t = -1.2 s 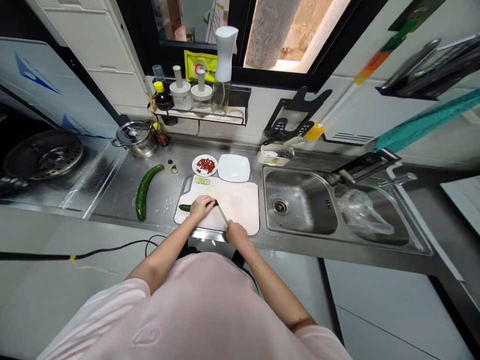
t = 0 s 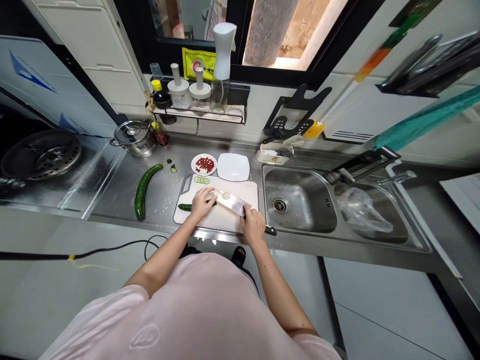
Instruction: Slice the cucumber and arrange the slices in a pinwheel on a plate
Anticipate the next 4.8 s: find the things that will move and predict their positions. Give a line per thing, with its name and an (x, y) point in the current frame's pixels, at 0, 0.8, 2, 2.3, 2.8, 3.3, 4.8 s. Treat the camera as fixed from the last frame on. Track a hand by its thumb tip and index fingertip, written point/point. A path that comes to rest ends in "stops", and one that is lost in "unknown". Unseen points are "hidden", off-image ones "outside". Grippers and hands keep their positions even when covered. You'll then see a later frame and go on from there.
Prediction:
kitchen knife with black handle: (237, 206) (241, 211) (240, 210) (240, 210) (238, 208) (229, 207) (218, 200)
thin cucumber slice: (226, 196) (217, 193) (209, 182) stops
left hand: (215, 196)/(215, 189) (214, 192)/(214, 192) (207, 184)/(208, 180) (207, 183)/(208, 180) (205, 190)/(207, 185) (202, 198)/(203, 195) (213, 202)/(215, 201)
right hand: (244, 217)/(245, 206) (249, 223)/(251, 213) (247, 222)/(249, 212) (248, 222)/(249, 212) (246, 219)/(247, 213) (237, 214)/(238, 210) (225, 212)/(226, 214)

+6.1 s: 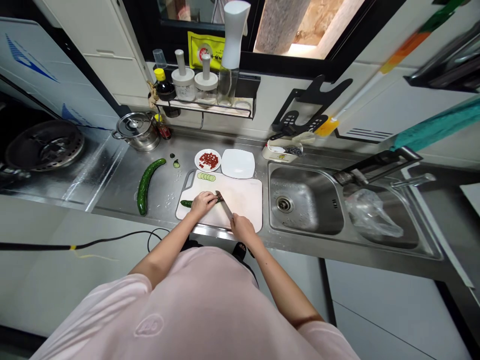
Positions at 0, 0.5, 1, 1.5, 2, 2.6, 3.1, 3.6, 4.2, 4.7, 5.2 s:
kitchen knife with black handle: (225, 206) (224, 204) (221, 200) (221, 200) (222, 202) (218, 197) (220, 200) (221, 202) (220, 200) (221, 204) (218, 197)
right hand: (232, 219)/(232, 220) (232, 217)/(231, 218) (228, 212)/(227, 212) (227, 212)/(227, 213) (228, 214)/(228, 214) (226, 210)/(225, 211) (227, 212)/(226, 213) (228, 214)/(227, 214) (227, 213)/(226, 213) (228, 216)/(227, 216) (226, 210)/(224, 210)

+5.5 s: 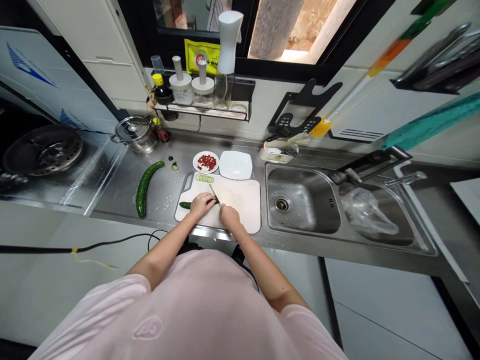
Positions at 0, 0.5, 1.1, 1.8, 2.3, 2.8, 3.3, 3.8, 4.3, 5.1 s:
right hand: (223, 210)/(222, 210) (224, 211)/(223, 211) (224, 211)/(223, 211) (227, 217)/(226, 217) (225, 212)/(224, 213) (225, 212)/(224, 213) (227, 219)/(227, 220) (226, 216)/(225, 216) stops

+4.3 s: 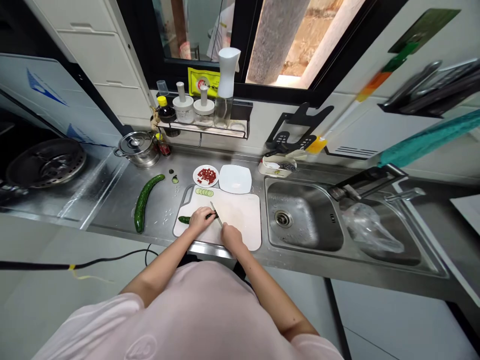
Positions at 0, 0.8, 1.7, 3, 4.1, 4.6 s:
kitchen knife with black handle: (217, 216) (218, 219) (219, 220) (229, 222) (236, 224) (240, 224)
thin cucumber slice: hidden hidden hidden hidden (227, 216) (213, 197)
left hand: (214, 216)/(215, 215) (214, 215)/(215, 215) (213, 216)/(215, 215) (214, 217)/(215, 213) (225, 214)/(227, 212) (211, 198)/(211, 196)
right hand: (226, 230)/(224, 231) (226, 231)/(224, 231) (226, 233)/(225, 233) (237, 236)/(237, 234) (245, 235)/(245, 224) (250, 238)/(249, 228)

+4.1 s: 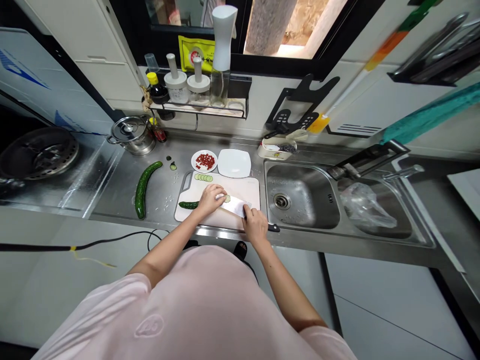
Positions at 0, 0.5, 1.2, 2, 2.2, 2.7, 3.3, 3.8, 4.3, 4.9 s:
kitchen knife with black handle: (236, 207) (240, 207) (236, 208) (234, 207) (234, 207) (234, 205) (231, 202) (233, 195) (226, 193) (220, 198)
thin cucumber slice: (227, 199) (213, 182) stops
left hand: (225, 197)/(227, 195) (210, 183)/(211, 181) (209, 181)/(211, 177) (209, 181)/(213, 181) (209, 181)/(213, 182) (209, 182)/(213, 181) (214, 205)/(217, 203) (209, 203)/(211, 200) (211, 199)/(212, 197) (214, 201)/(216, 199)
right hand: (245, 216)/(245, 206) (250, 219)/(249, 210) (246, 220)/(245, 211) (245, 220)/(243, 212) (245, 220)/(243, 212) (244, 218)/(242, 211) (240, 214)/(240, 211) (240, 206)/(239, 205) (230, 207)/(232, 208) (226, 210)/(228, 211)

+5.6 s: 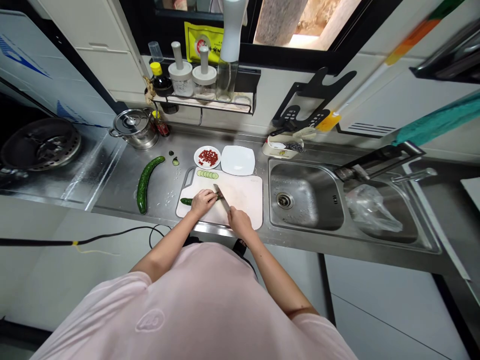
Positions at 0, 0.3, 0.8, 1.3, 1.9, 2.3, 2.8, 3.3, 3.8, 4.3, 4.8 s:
kitchen knife with black handle: (223, 200) (224, 203) (223, 200) (222, 199) (220, 196) (220, 197) (221, 200) (219, 196) (222, 202) (220, 197) (217, 192)
right hand: (230, 213)/(230, 213) (232, 216)/(232, 216) (230, 212)/(229, 213) (229, 211)/(229, 212) (227, 208)/(226, 209) (227, 209)/(227, 210) (229, 212)/(228, 213) (226, 209)/(226, 209) (229, 215)/(228, 215) (227, 210)/(226, 210) (224, 205)/(223, 206)

